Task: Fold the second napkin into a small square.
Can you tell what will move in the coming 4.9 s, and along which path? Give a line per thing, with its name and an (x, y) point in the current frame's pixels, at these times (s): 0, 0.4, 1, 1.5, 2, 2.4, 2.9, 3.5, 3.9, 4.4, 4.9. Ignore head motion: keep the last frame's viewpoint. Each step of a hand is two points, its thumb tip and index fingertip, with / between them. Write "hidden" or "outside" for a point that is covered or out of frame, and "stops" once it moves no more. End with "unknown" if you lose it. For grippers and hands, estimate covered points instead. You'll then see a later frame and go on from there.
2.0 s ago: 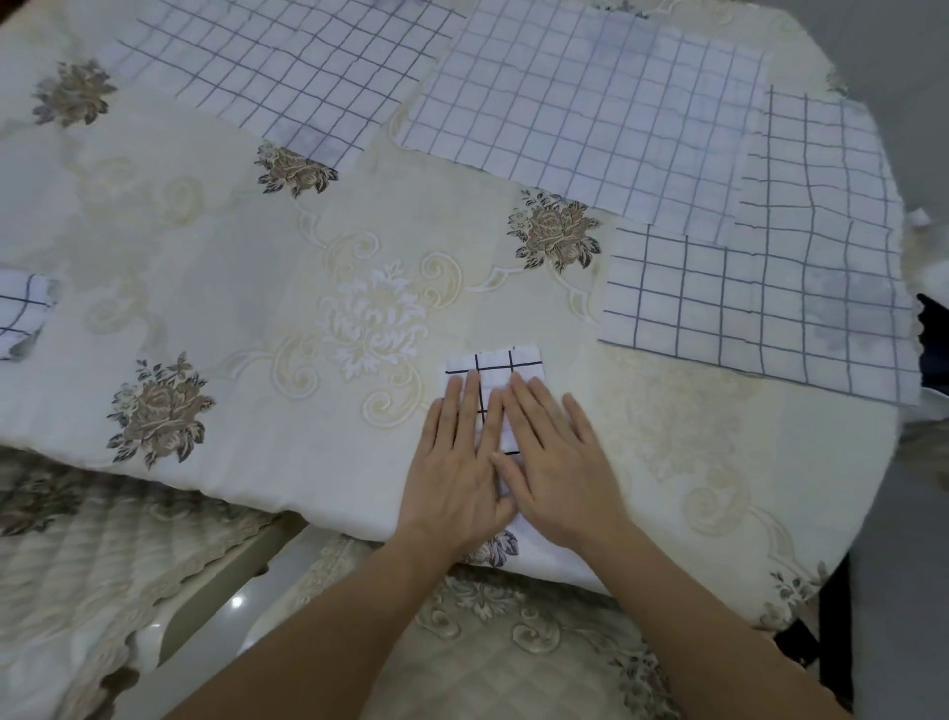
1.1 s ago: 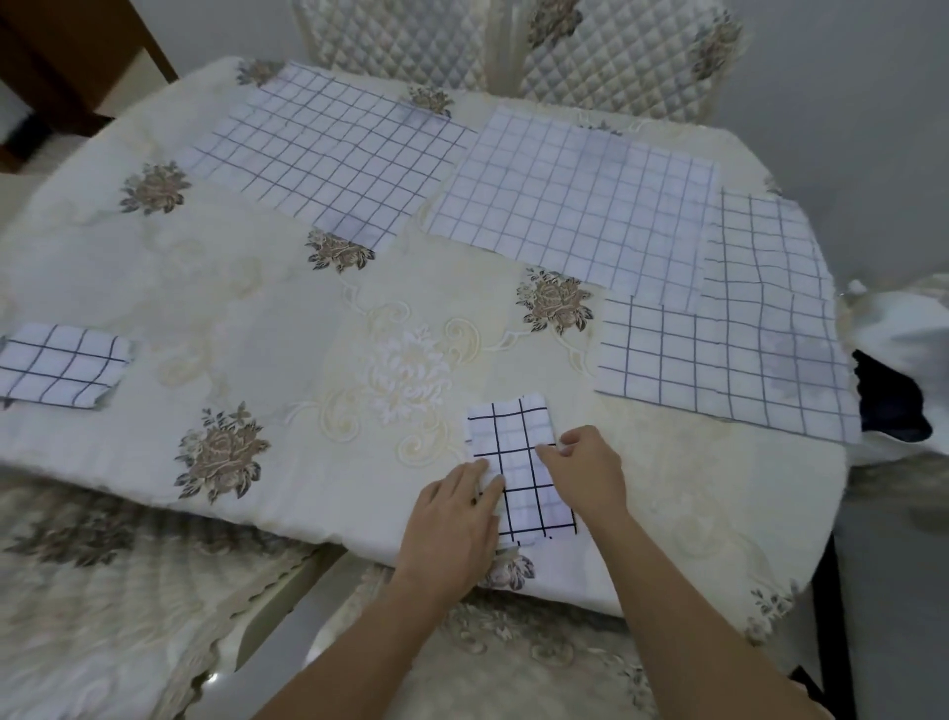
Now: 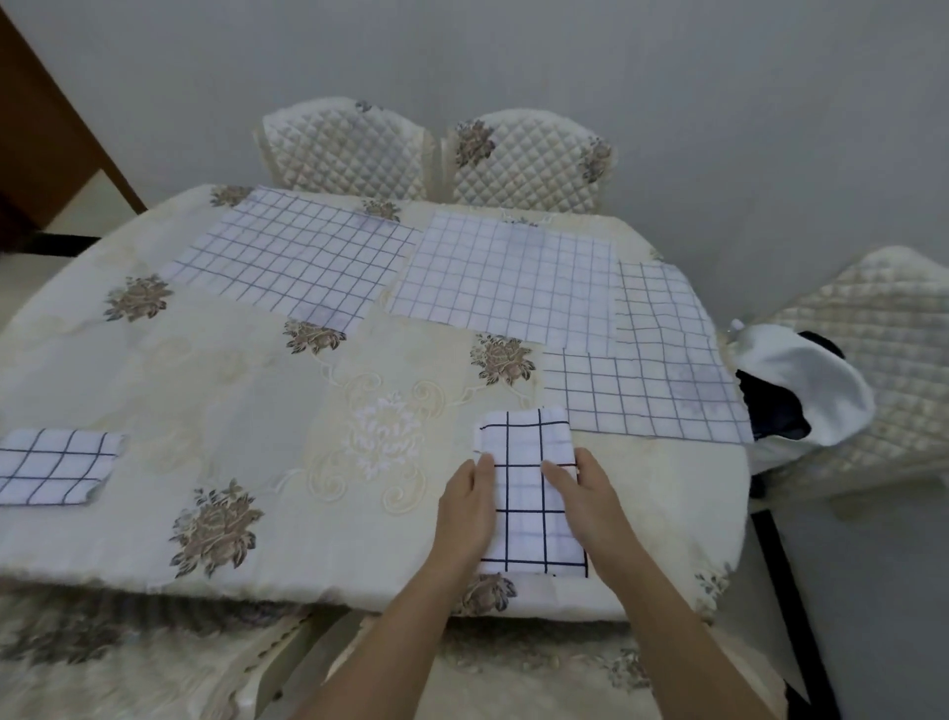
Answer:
white napkin with black grid: (529, 491) (536, 524) (509, 576) outside outside outside outside outside outside outside outside
left hand: (485, 454)/(504, 482) (490, 488)/(508, 512) (434, 542)/(455, 587) outside outside outside outside outside outside outside outside
right hand: (546, 460)/(542, 456) (578, 479)/(554, 486) (534, 510)/(548, 558) (339, 699)/outside outside outside outside outside outside outside outside

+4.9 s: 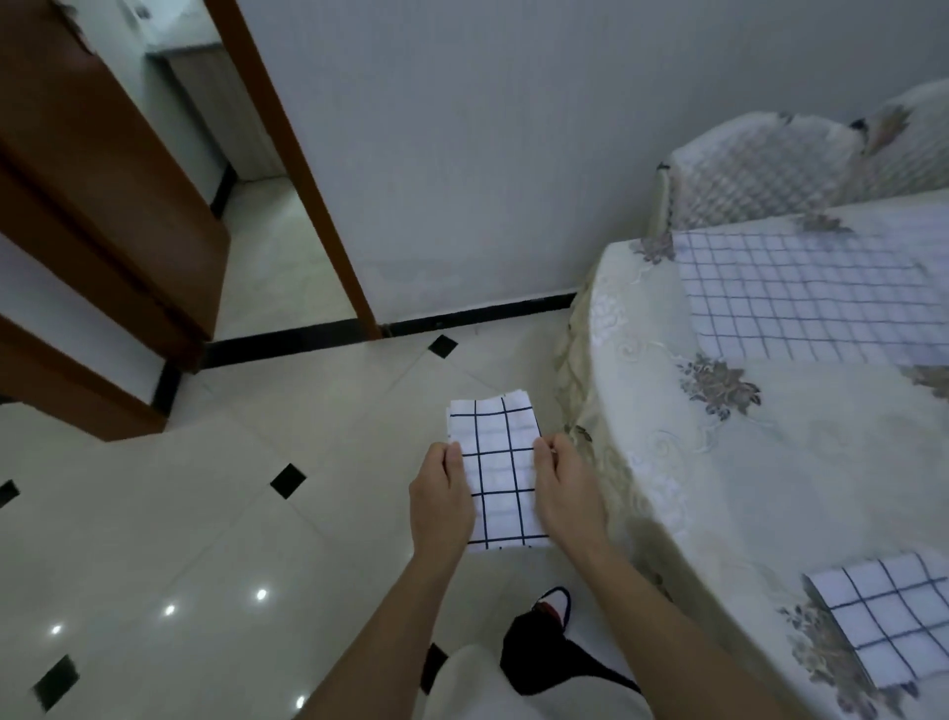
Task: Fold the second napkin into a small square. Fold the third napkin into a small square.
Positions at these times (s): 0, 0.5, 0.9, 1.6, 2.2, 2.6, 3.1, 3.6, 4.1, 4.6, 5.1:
white napkin with black grid: (500, 471) (672, 358) (790, 418) (821, 480) (829, 484) (821, 477) stops
left hand: (451, 447)/(458, 480) (642, 318)/(642, 343) (784, 370)/(771, 388) (801, 447)/(807, 444) (742, 470)/(780, 470) (738, 462)/(765, 461) (845, 403)/(857, 403) outside (841, 246)/(843, 219) (590, 179)/(583, 164) (535, 121)/(532, 111)
right hand: (542, 442)/(538, 470) (723, 351)/(710, 366) (863, 427)/(835, 433) (880, 510)/(854, 509) (775, 500)/(829, 499) (760, 496)/(804, 491) (851, 445)/(890, 451) outside (867, 260)/(906, 241) (619, 187)/(632, 168) (560, 120)/(573, 109)

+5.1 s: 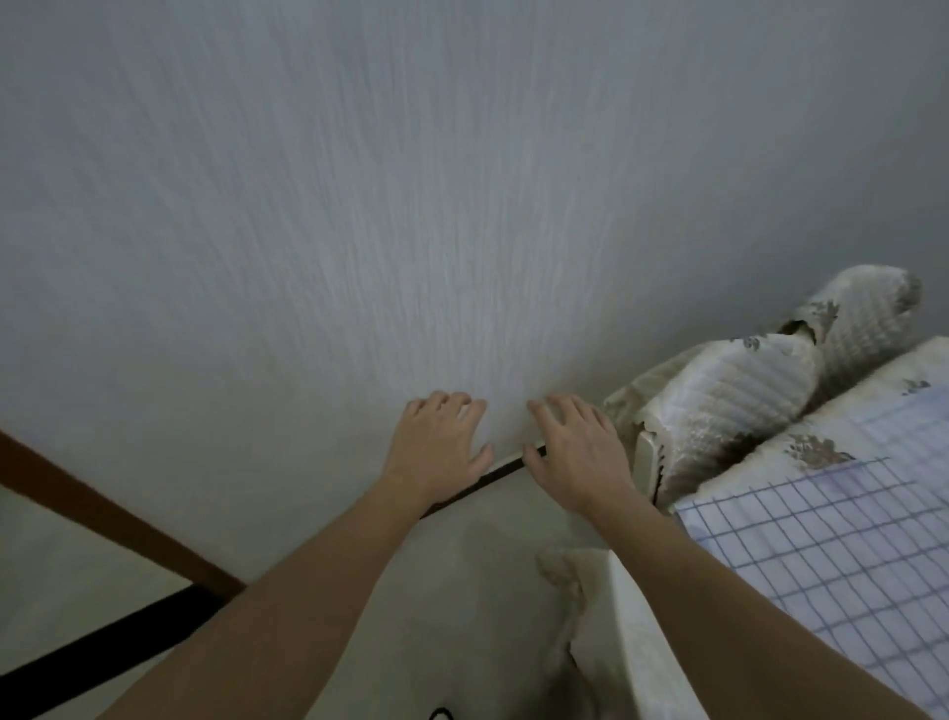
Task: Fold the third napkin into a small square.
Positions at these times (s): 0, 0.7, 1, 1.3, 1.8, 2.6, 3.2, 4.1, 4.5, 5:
white napkin with black grid: (838, 564) (838, 564) (838, 564) (838, 564) (838, 564) (838, 564) (866, 584) (818, 493) (816, 538) (819, 555)
left hand: (488, 448)/(473, 416) (565, 310)/(559, 292) (653, 285)/(651, 273) (759, 299)/(764, 291) (877, 406)/(916, 421) (814, 451)/(836, 485) (817, 465)/(844, 485) (847, 417)/(838, 415) (930, 509)/(916, 500) (942, 542)/(939, 529)
right hand: (529, 446)/(537, 410) (591, 309)/(604, 289) (669, 285)/(685, 276) (771, 317)/(797, 310) (869, 442)/(921, 460) (725, 483)/(758, 517) (713, 507)/(745, 519) (736, 492)/(723, 500) (808, 605)/(786, 609) (817, 646)/(805, 650)

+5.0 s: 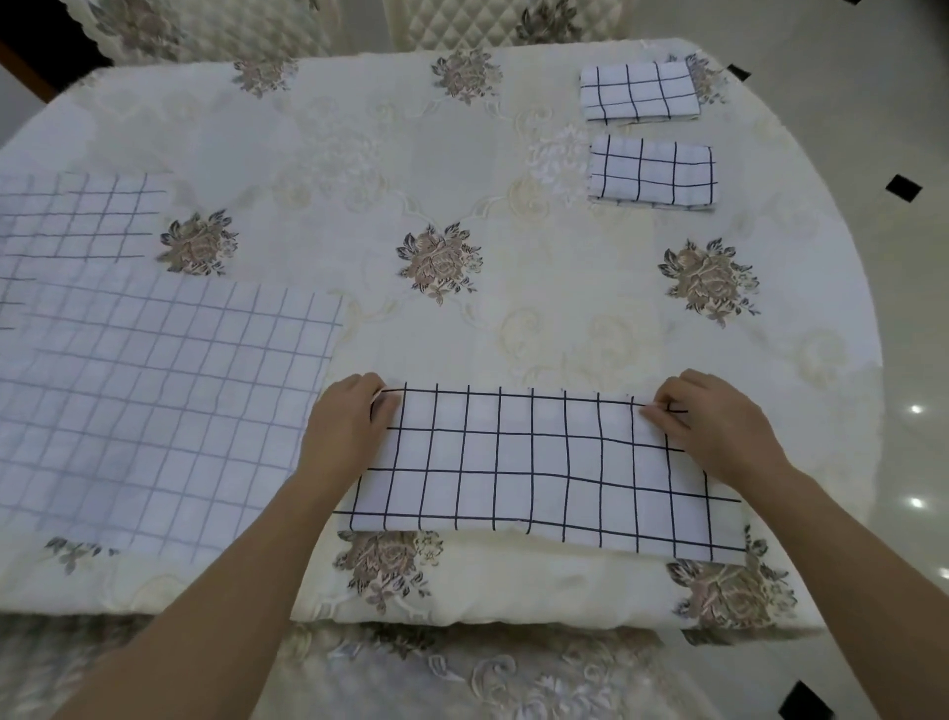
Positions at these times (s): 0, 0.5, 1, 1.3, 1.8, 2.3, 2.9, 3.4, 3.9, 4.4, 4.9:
white napkin with black grid: (534, 468) (535, 472) (535, 472) (535, 472) (535, 472) (535, 472) (535, 472) (535, 472) (591, 504) (613, 501) (555, 487)
left hand: (386, 400)/(376, 409) (480, 510)/(462, 450) (440, 502)/(419, 443) (520, 498)/(506, 440) (406, 486)/(388, 427) (478, 457)/(468, 403) (465, 494)/(451, 434) (661, 476)/(677, 452) (720, 489)/(757, 487) (763, 470)/(769, 465) (718, 414)/(716, 411)
right hand: (649, 410)/(663, 414) (596, 510)/(615, 454) (682, 494)/(727, 444) (523, 491)/(550, 438) (676, 482)/(721, 433) (610, 454)/(642, 404) (633, 501)/(679, 445) (739, 539)/(772, 517) (732, 512)/(763, 522) (789, 496)/(791, 505) (764, 462)/(742, 459)

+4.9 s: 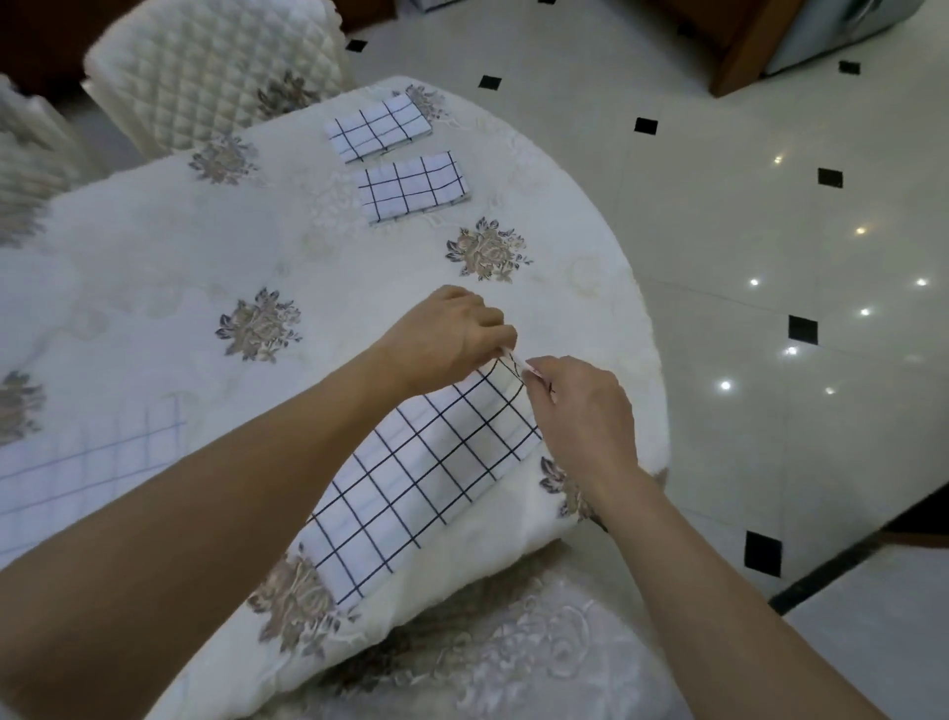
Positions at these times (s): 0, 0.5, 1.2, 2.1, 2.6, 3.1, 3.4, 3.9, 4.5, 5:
white napkin with black grid: (415, 468) (399, 455) (393, 483) (402, 476) (397, 483) (397, 483) (397, 483) (397, 483) (397, 483) (378, 514)
left hand: (499, 351)/(499, 349) (319, 498)/(328, 490) (270, 619)/(279, 594) (253, 619)/(267, 575) (313, 526)/(291, 483) (350, 505)/(305, 459) (345, 506)/(299, 460) (360, 530)/(317, 479) (334, 481)/(337, 452) (415, 441)/(435, 435)
right hand: (535, 369)/(528, 375) (378, 538)/(363, 517) (353, 567)/(342, 545) (299, 603)/(298, 564) (310, 516)/(328, 468) (363, 482)/(384, 418) (384, 464)/(410, 400) (382, 518)/(403, 450) (441, 482)/(464, 454) (439, 477)/(465, 471)

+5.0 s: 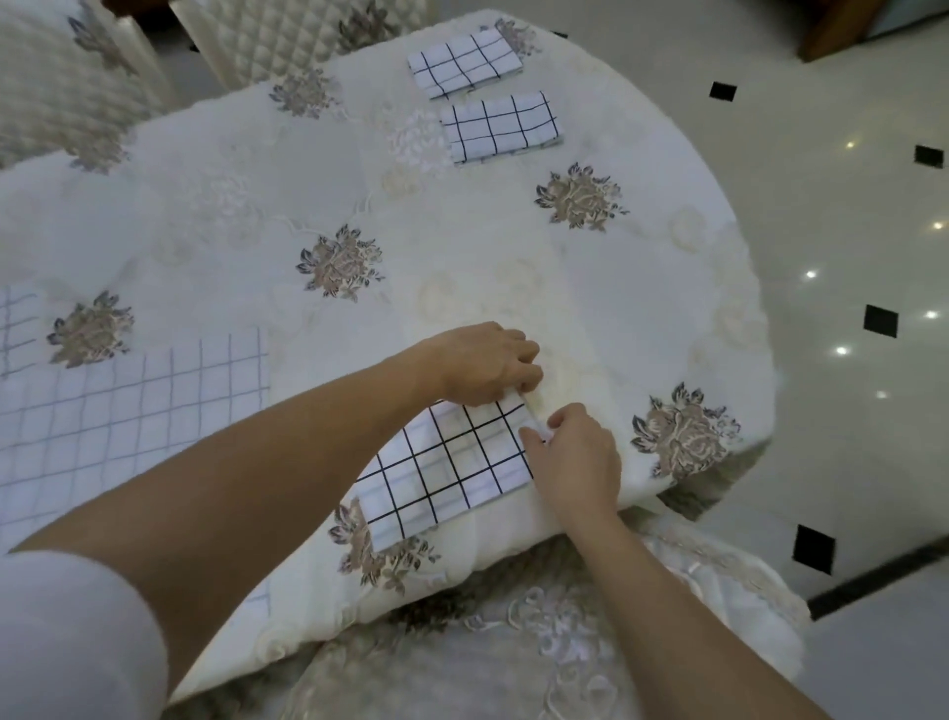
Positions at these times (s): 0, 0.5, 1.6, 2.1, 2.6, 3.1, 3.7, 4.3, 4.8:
white napkin with black grid: (445, 463) (476, 448) (425, 415) (408, 437) (395, 456) (407, 448) stops
left hand: (504, 387)/(523, 383) (471, 403)/(477, 382) (450, 486)/(426, 433) (378, 516)/(374, 475) (362, 475)/(338, 434) (406, 468)/(374, 425) (397, 443)/(368, 398) (403, 447)/(361, 404) (437, 490)/(374, 425)
right hand: (528, 425)/(553, 422) (543, 412)/(546, 415) (438, 454)/(440, 454) (391, 498)/(392, 488) (421, 425)/(424, 400) (413, 445)/(414, 397) (418, 448)/(432, 389) (411, 439)/(423, 379) (437, 462)/(454, 389)

